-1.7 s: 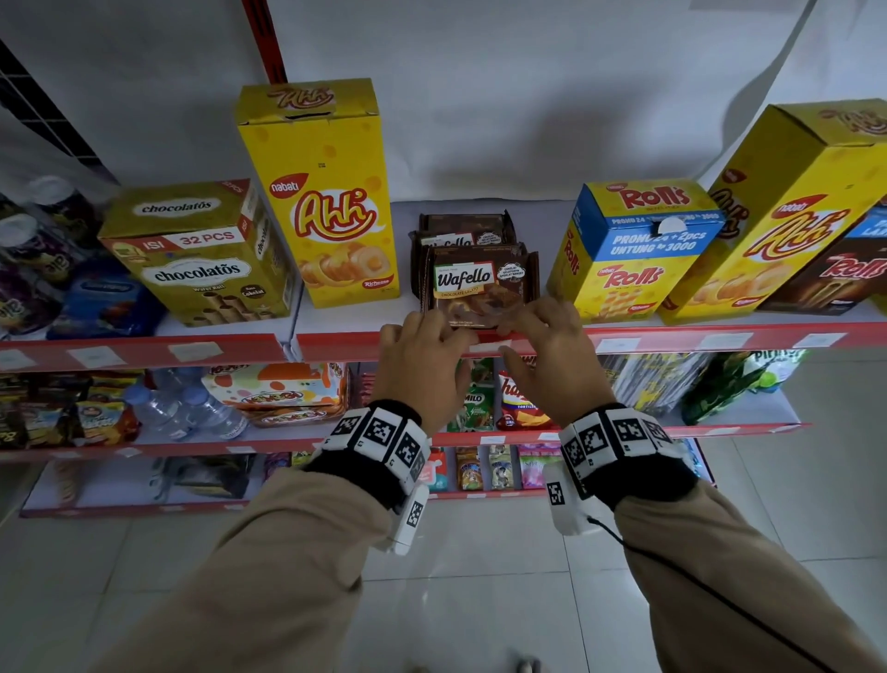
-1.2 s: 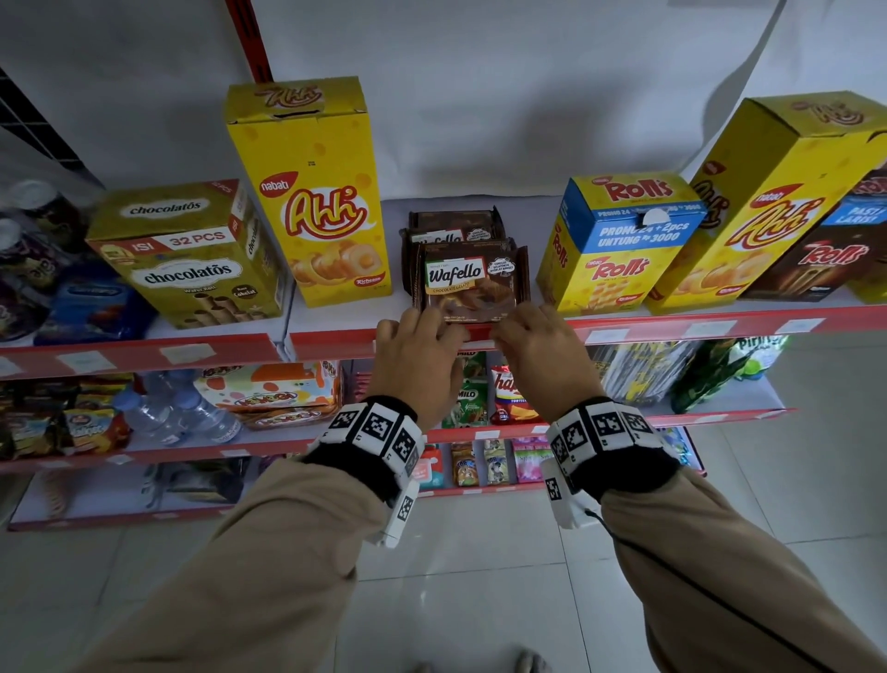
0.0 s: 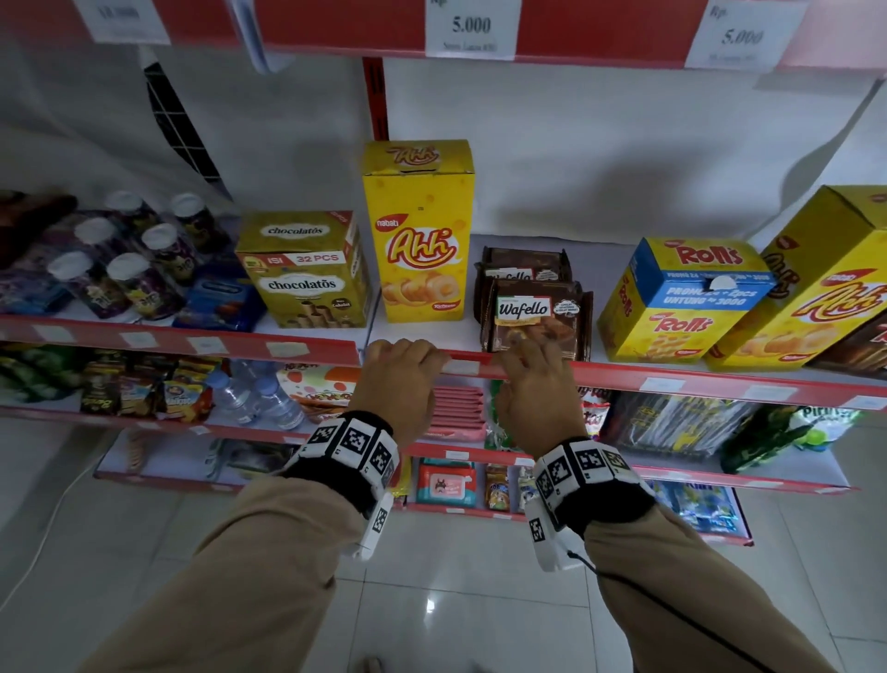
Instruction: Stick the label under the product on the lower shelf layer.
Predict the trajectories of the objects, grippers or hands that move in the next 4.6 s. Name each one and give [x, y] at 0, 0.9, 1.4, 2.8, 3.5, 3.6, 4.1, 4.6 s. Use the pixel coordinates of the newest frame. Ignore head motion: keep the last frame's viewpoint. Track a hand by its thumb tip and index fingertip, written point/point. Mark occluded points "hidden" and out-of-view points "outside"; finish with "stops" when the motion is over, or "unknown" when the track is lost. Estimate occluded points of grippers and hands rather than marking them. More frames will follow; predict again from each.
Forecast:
small white price label: [462, 366] [455, 367] [450, 372] [439, 356] [420, 358] [423, 361] [422, 367] [422, 368]
left hand: [430, 385]/[448, 353] [426, 394]/[442, 358] [427, 395]/[439, 366] [424, 356]/[422, 353] [407, 362]/[409, 352] [407, 359]/[408, 356] stops
right hand: [511, 389]/[502, 358] [473, 382]/[468, 363] [467, 382]/[468, 369] [458, 352]/[451, 341] [444, 355]/[437, 351] [442, 361]/[440, 354] [446, 365]/[446, 365] [445, 366]/[447, 364]

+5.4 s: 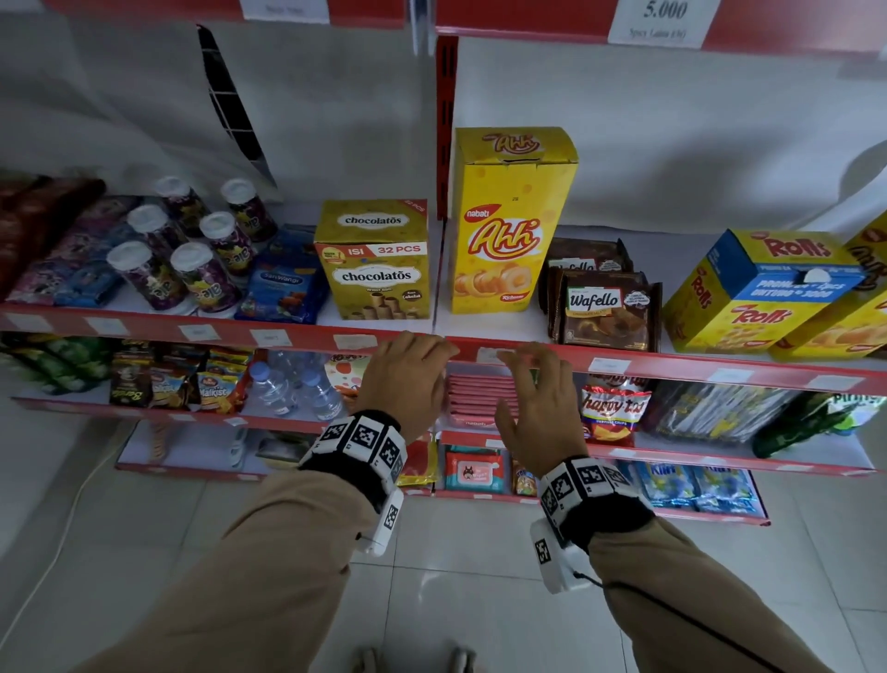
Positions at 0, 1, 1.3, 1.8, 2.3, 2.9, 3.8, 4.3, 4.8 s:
left hand: [436, 375]/[449, 352] [341, 384]/[356, 336] [331, 378]/[343, 335] [327, 378]/[335, 342] [334, 357]/[338, 321] [336, 340]/[340, 334] [334, 338]/[334, 340] stops
right hand: [504, 407]/[508, 358] [395, 390]/[406, 354] [372, 369]/[374, 344] [362, 366]/[375, 348] [369, 340]/[368, 334] [333, 342]/[357, 336] [374, 334]/[363, 334] [355, 343]/[373, 345] [373, 332]/[366, 331]

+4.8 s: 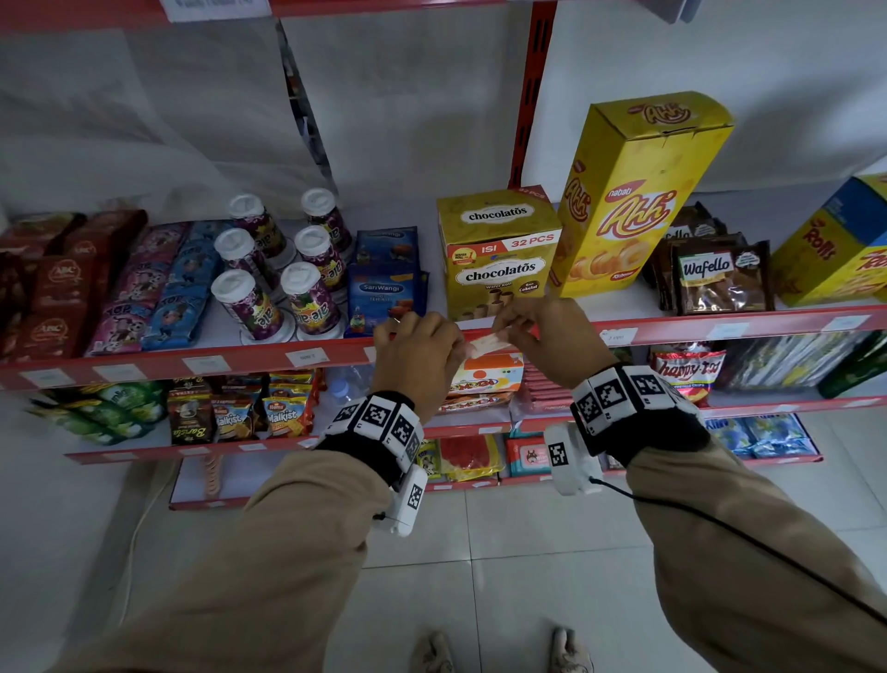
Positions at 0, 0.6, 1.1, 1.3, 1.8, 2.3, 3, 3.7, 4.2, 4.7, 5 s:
left hand: [465, 342]/[454, 346] [483, 350]/[481, 332] [485, 338]/[480, 338] [486, 336]/[482, 338] [488, 342]/[480, 342] [486, 341]/[483, 341] [469, 338]/[467, 335] [384, 387]/[387, 348] [359, 394]/[365, 345] [365, 393]/[369, 343] [360, 381]/[363, 341]
right hand: [506, 330]/[497, 330] [520, 334]/[511, 330] [523, 345]/[521, 341] [523, 347]/[524, 344] [524, 349]/[524, 340] [526, 345]/[527, 343] [530, 342]/[536, 330] [461, 382]/[445, 346] [433, 391]/[430, 347] [430, 387]/[428, 341] [420, 374]/[424, 340]

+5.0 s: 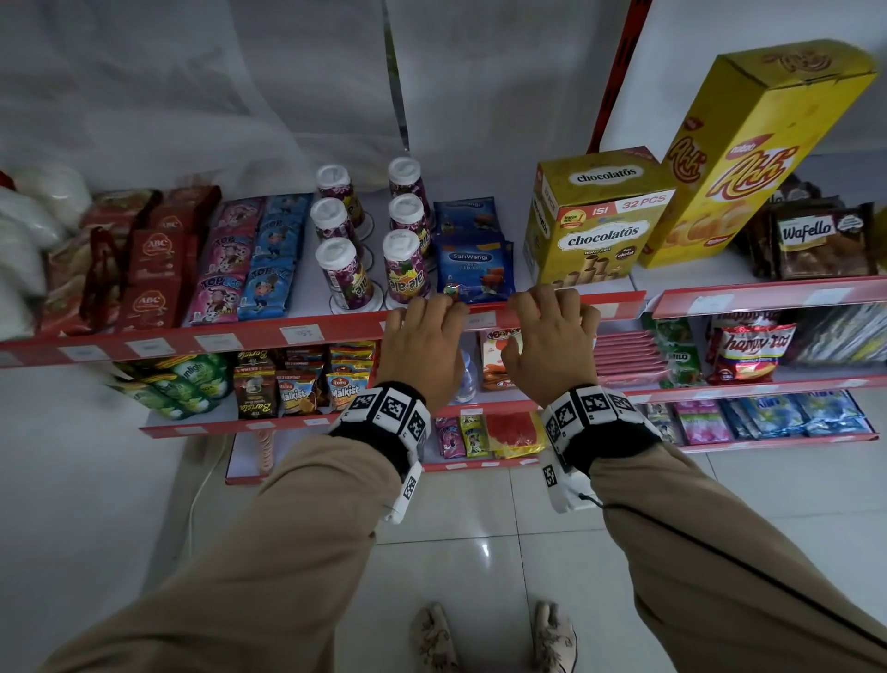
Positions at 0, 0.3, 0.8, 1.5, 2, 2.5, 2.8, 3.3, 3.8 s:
small white price label: [481, 319] [481, 319] [471, 324] [486, 291] [470, 312] [469, 309] [476, 306] [476, 319] [472, 322]
left hand: [458, 349]/[459, 309] [443, 342]/[443, 317] [453, 353]/[451, 313] [454, 337]/[454, 310] [446, 318]/[442, 320] [456, 331]/[447, 320] [459, 337]/[450, 296] [459, 345]/[453, 317] [456, 349]/[451, 319]
right hand: [517, 341]/[519, 308] [502, 339]/[492, 313] [488, 333]/[485, 312] [496, 299]/[499, 282] [476, 322]/[483, 296] [498, 300]/[490, 295] [505, 301]/[496, 295] [500, 319]/[499, 314] [506, 320]/[501, 320]

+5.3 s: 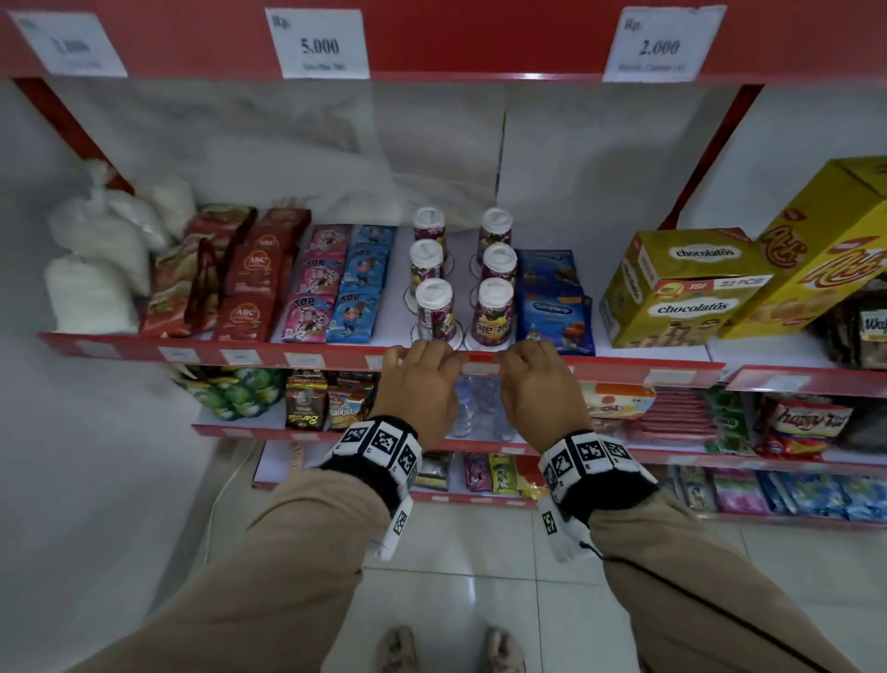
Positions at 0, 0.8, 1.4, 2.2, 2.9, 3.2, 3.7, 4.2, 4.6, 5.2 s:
small white price label: [481, 368] [458, 370] [465, 352] [451, 366] [452, 354] [445, 357] [450, 372] stops
left hand: [447, 395]/[459, 361] [437, 393]/[445, 362] [445, 361]/[442, 356] [440, 369]/[438, 366] [425, 370]/[429, 358] [425, 375]/[434, 352] [426, 378]/[431, 360] [422, 380]/[428, 364] [420, 383]/[427, 364] [401, 394]/[416, 360]
right hand: [515, 391]/[508, 377] [478, 382]/[478, 369] [459, 360]/[469, 350] [452, 362]/[453, 361] [475, 353]/[468, 346] [468, 364]/[461, 357] [479, 371]/[474, 369] [480, 374]/[474, 371] [480, 375]/[473, 366] [478, 386]/[467, 362]

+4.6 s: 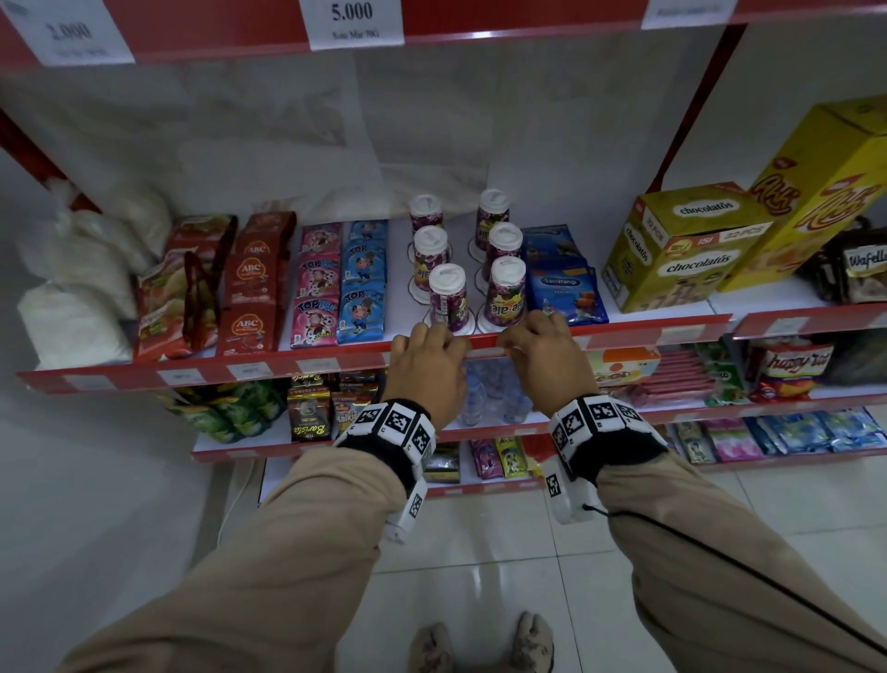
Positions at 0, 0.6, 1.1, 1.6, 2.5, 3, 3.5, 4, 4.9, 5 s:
small white price label: [389, 358] [389, 358] [389, 358] [389, 358] [389, 332] [369, 350] [360, 337] [352, 339] [353, 363] [353, 362]
left hand: [458, 368]/[460, 348] [443, 382]/[450, 346] [367, 399]/[366, 342] [353, 393]/[368, 356] [350, 365]/[363, 347] [356, 354]/[353, 355] [336, 369]/[338, 360] [332, 372]/[333, 340] [335, 377]/[340, 354] [335, 376]/[339, 355]
right hand: [516, 351]/[507, 344] [518, 361]/[500, 340] [433, 376]/[427, 348] [419, 377]/[408, 355] [407, 337]/[406, 308] [375, 358]/[386, 332] [389, 330]/[384, 327] [381, 338]/[376, 335] [390, 362]/[388, 359] [391, 362]/[389, 358]

